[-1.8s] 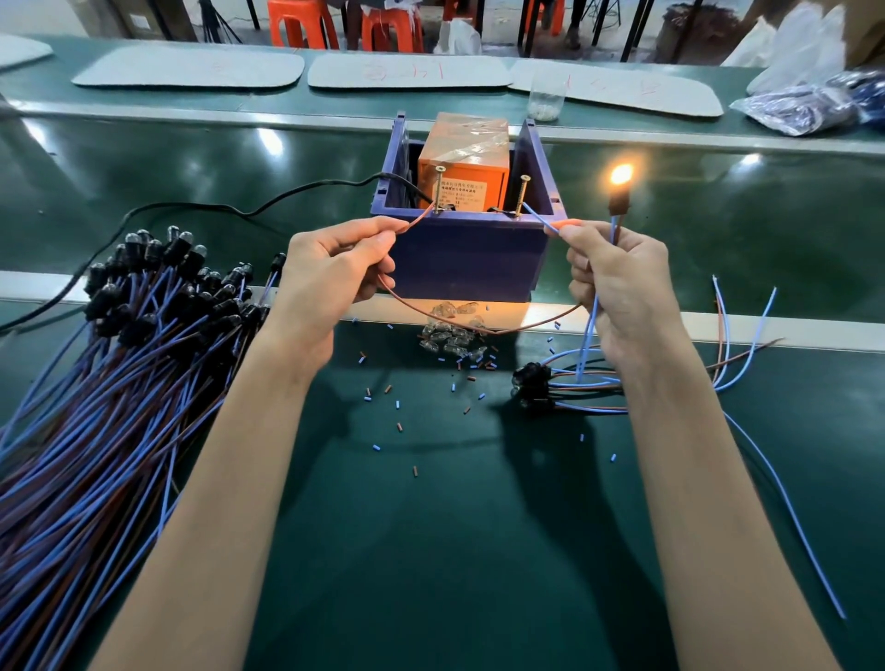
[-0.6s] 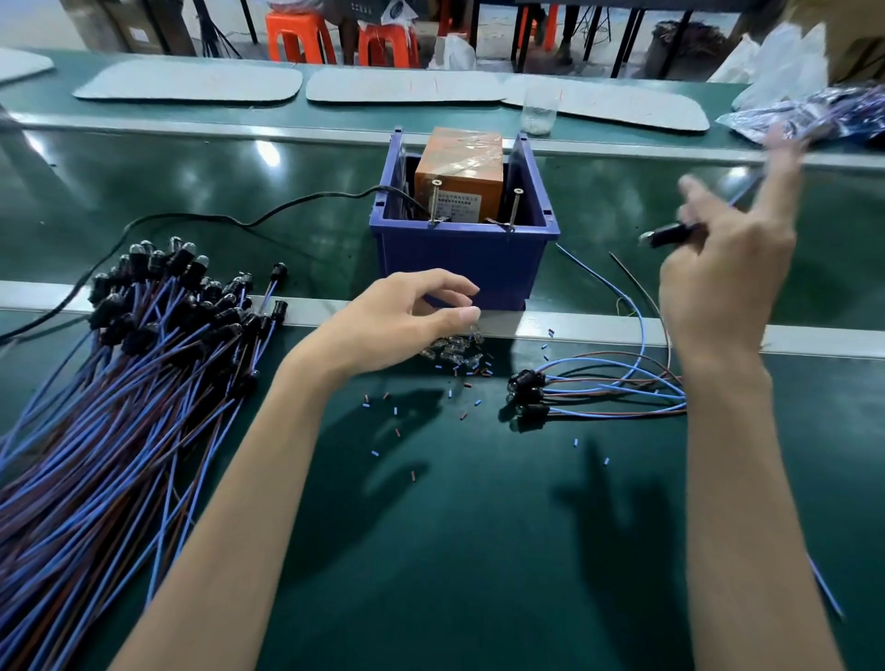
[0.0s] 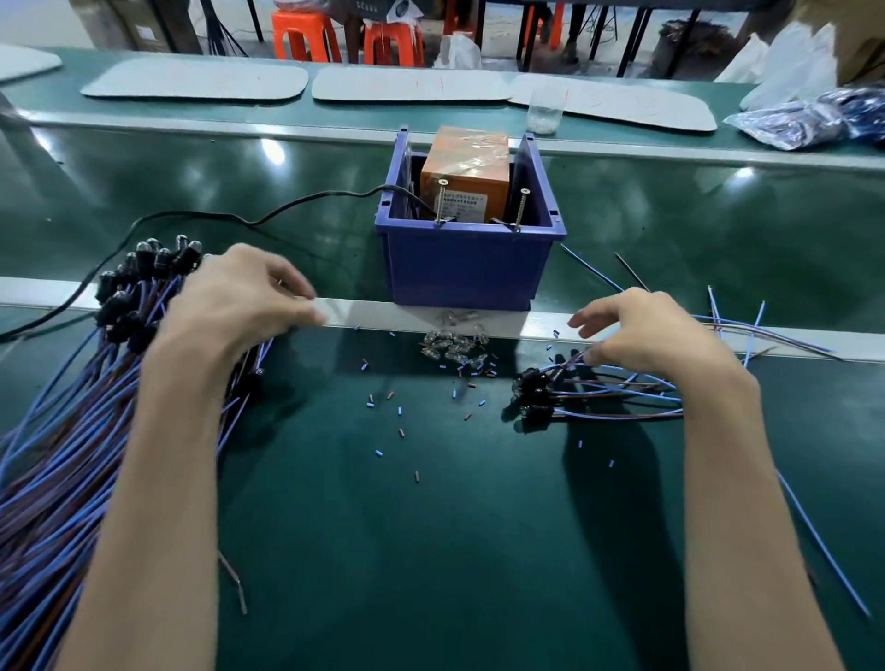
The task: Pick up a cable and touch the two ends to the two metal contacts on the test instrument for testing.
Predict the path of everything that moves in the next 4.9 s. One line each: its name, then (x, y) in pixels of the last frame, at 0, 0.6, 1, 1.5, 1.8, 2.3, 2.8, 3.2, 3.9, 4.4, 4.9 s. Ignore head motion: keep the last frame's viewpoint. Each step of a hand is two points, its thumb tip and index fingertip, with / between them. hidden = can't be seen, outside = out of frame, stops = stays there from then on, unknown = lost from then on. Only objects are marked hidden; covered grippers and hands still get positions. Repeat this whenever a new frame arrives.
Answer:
blue and brown cable with bulb: hidden hidden (178, 358) (226, 470) (247, 474) (273, 390) (459, 222) (471, 236) (448, 303) (498, 376) (513, 386)
left hand: (326, 321)/(310, 307) (274, 405)/(262, 375) (267, 318)/(233, 302) (335, 325)/(300, 312) (320, 454)/(305, 431) (382, 315)/(387, 314) (491, 212)/(514, 274) (290, 228)/(322, 208) (262, 230)/(308, 223) (443, 207)/(459, 232) (505, 251)/(512, 282)
right hand: (586, 356)/(567, 323) (538, 336)/(532, 312) (492, 325)/(480, 304) (372, 369)/(364, 327) (414, 341)/(404, 318) (398, 299)/(392, 327) (605, 152)/(558, 183) (663, 147)/(638, 190) (655, 158)/(635, 192) (586, 177)/(590, 212) (596, 183)/(584, 190)

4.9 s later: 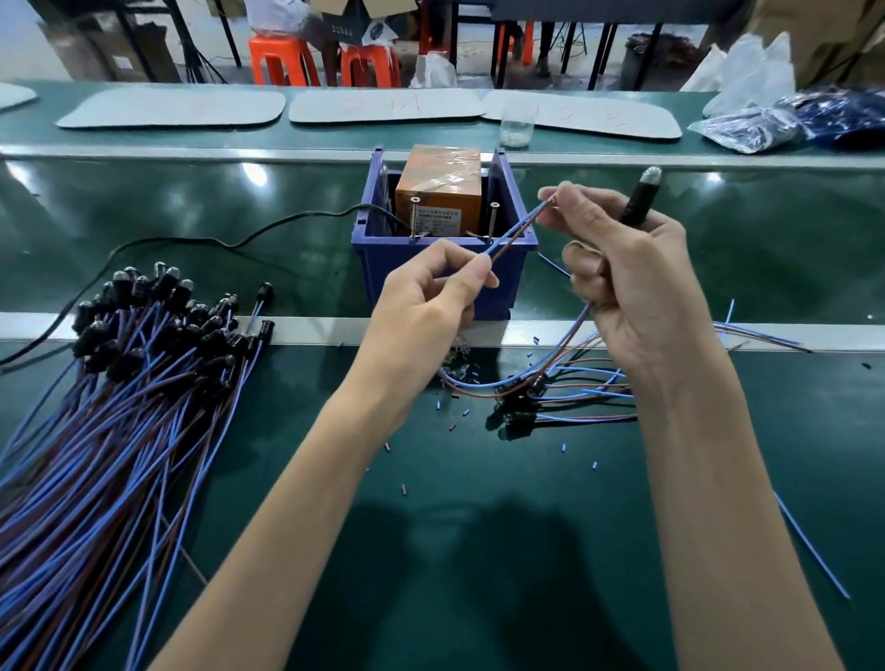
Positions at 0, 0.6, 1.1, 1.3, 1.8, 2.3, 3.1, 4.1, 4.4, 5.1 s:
blue and brown cable with bulb: (487, 390) (485, 372) (478, 367) (476, 367) (467, 362) (456, 357) (485, 379) (521, 357) stops
left hand: (478, 262)/(485, 291) (473, 262)/(477, 292) (468, 275)/(466, 306) (465, 276)/(465, 307) (466, 269)/(464, 302) (436, 245)/(438, 282) (442, 236)/(458, 262) (373, 243)/(378, 214) (373, 246)/(384, 241) (383, 256)/(399, 228)
right hand: (558, 195)/(548, 202) (542, 210)/(550, 217) (527, 239)/(537, 240) (526, 241)/(536, 237) (528, 232)/(532, 224) (524, 243)/(527, 234) (568, 179)/(514, 226) (559, 231)/(545, 229) (538, 254)/(530, 238) (540, 255)/(518, 244)

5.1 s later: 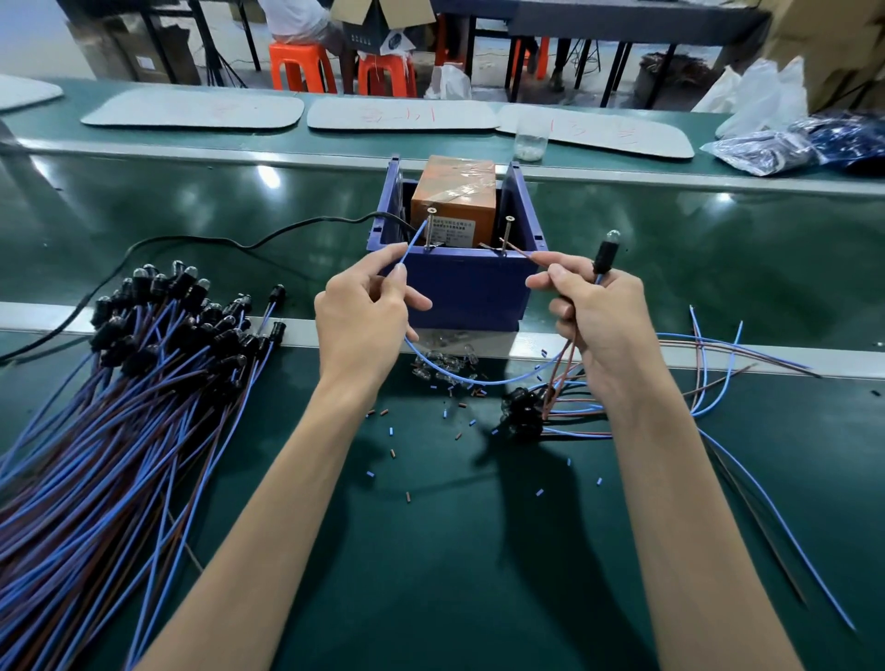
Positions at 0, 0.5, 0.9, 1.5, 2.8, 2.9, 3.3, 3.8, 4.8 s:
blue and brown cable with bulb: (526, 375) (525, 371) (525, 364) (526, 363) (762, 228) (684, 295) (660, 346) (660, 346) hidden
blue and brown cable with bulb: hidden hidden hidden hidden (217, 448) (217, 448) (205, 453) (188, 458) (268, 448)
left hand: (395, 265)/(412, 239) (377, 267)/(404, 255) (363, 268)/(394, 257) (366, 266)/(395, 257) (409, 286)/(440, 289) (415, 293)/(443, 299) (365, 318)/(356, 317) (293, 362)/(290, 329) (437, 222)/(410, 193)
right hand: (551, 270)/(530, 259) (556, 273)/(533, 259) (557, 272)/(534, 260) (557, 272)/(533, 259) (595, 307)/(585, 287) (549, 356)/(549, 343) (532, 371)/(536, 356) (526, 356)/(535, 349) (506, 257)/(476, 261)

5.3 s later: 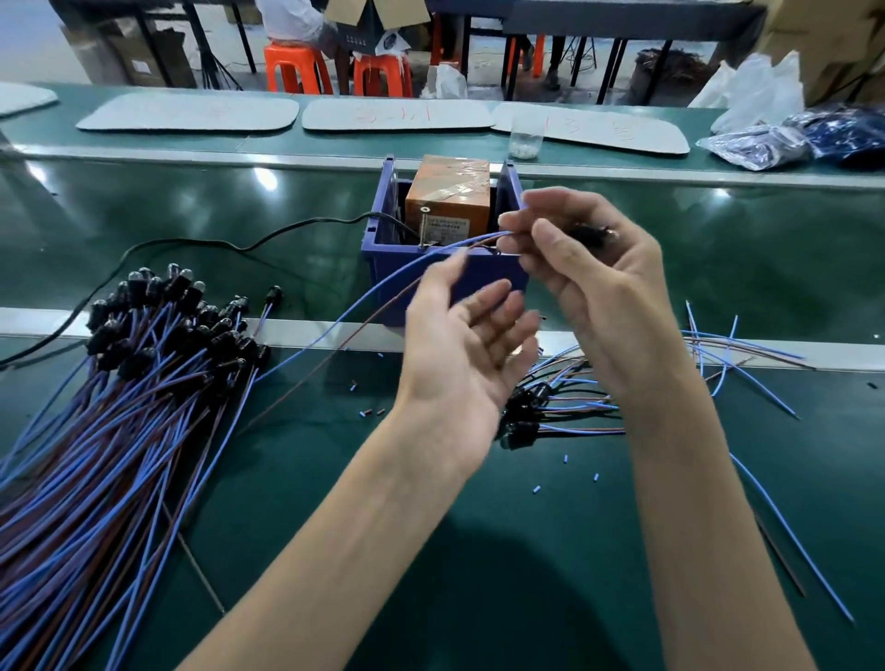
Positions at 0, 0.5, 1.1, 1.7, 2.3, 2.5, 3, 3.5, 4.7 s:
blue and brown cable with bulb: (394, 284) (462, 274) (529, 374) (531, 398) (515, 403) (512, 404) (514, 375) (506, 392) (485, 403)
left hand: (470, 247)/(514, 281) (295, 288)/(331, 281) (384, 232)/(389, 254) (487, 251)/(490, 311) (498, 260)/(491, 316) (501, 263)/(489, 318) (447, 230)/(438, 295) (486, 265)/(463, 323) (441, 223)/(446, 289)
right hand: (534, 228)/(524, 207) (682, 171)/(628, 202) (660, 202)/(675, 240) (545, 228)/(525, 232) (520, 257)/(524, 266) (519, 261)/(520, 272) (564, 244)/(564, 255) (521, 262)/(516, 271) (496, 297)/(492, 287)

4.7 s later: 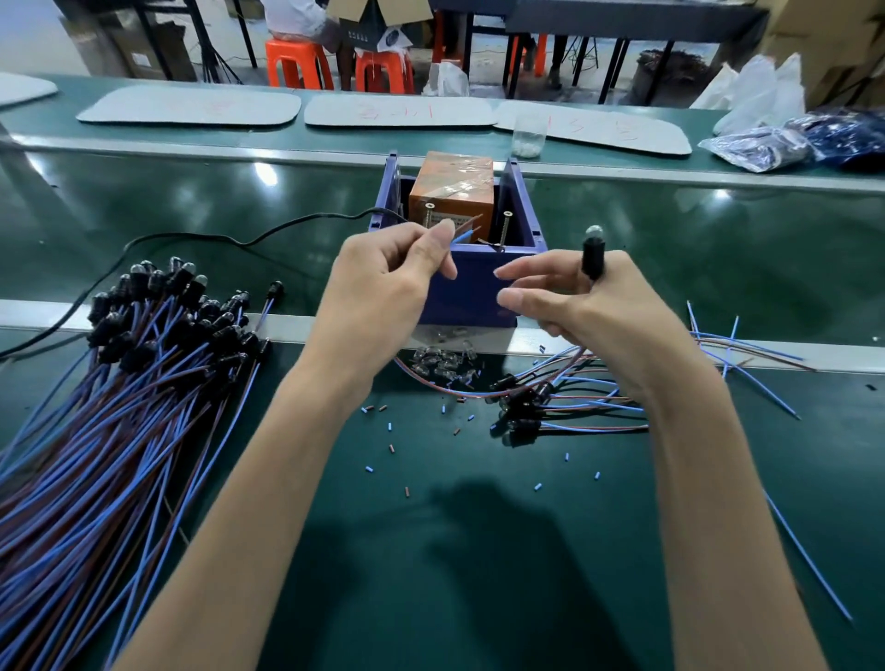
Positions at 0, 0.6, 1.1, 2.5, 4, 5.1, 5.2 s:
blue and brown cable with bulb: (498, 394) (519, 406) (510, 396) (521, 381) (523, 351) (520, 344) (520, 344)
left hand: (449, 218)/(453, 283) (460, 249)/(487, 243) (480, 254)/(476, 249) (442, 259)/(451, 236) (383, 252)/(403, 247) (368, 254)/(397, 256) (369, 254)/(396, 256)
right hand: (501, 293)/(497, 283) (543, 218)/(501, 240) (493, 239)/(480, 261) (535, 252)/(533, 246) (546, 260)/(530, 253) (558, 271)/(543, 257) (557, 271)/(542, 257)

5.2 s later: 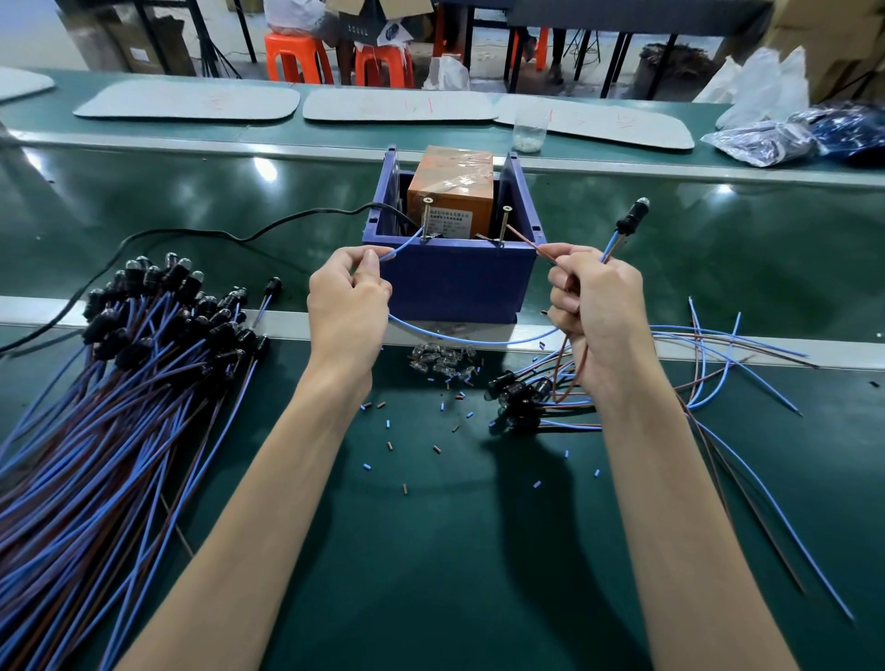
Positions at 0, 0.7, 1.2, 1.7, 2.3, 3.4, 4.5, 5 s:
left hand: (365, 251)/(392, 253) (369, 254)/(399, 256) (372, 251)/(400, 253) (360, 248)/(385, 243) (367, 250)/(392, 245) (369, 249)/(394, 246) (372, 249)/(398, 248) (351, 249)/(370, 244)
right hand: (556, 268)/(540, 254) (556, 269)/(536, 257) (548, 265)/(541, 260) (550, 262)/(533, 256) (553, 263)/(534, 257) (555, 262)/(537, 255) (543, 263)/(519, 253) (557, 260)/(536, 246)

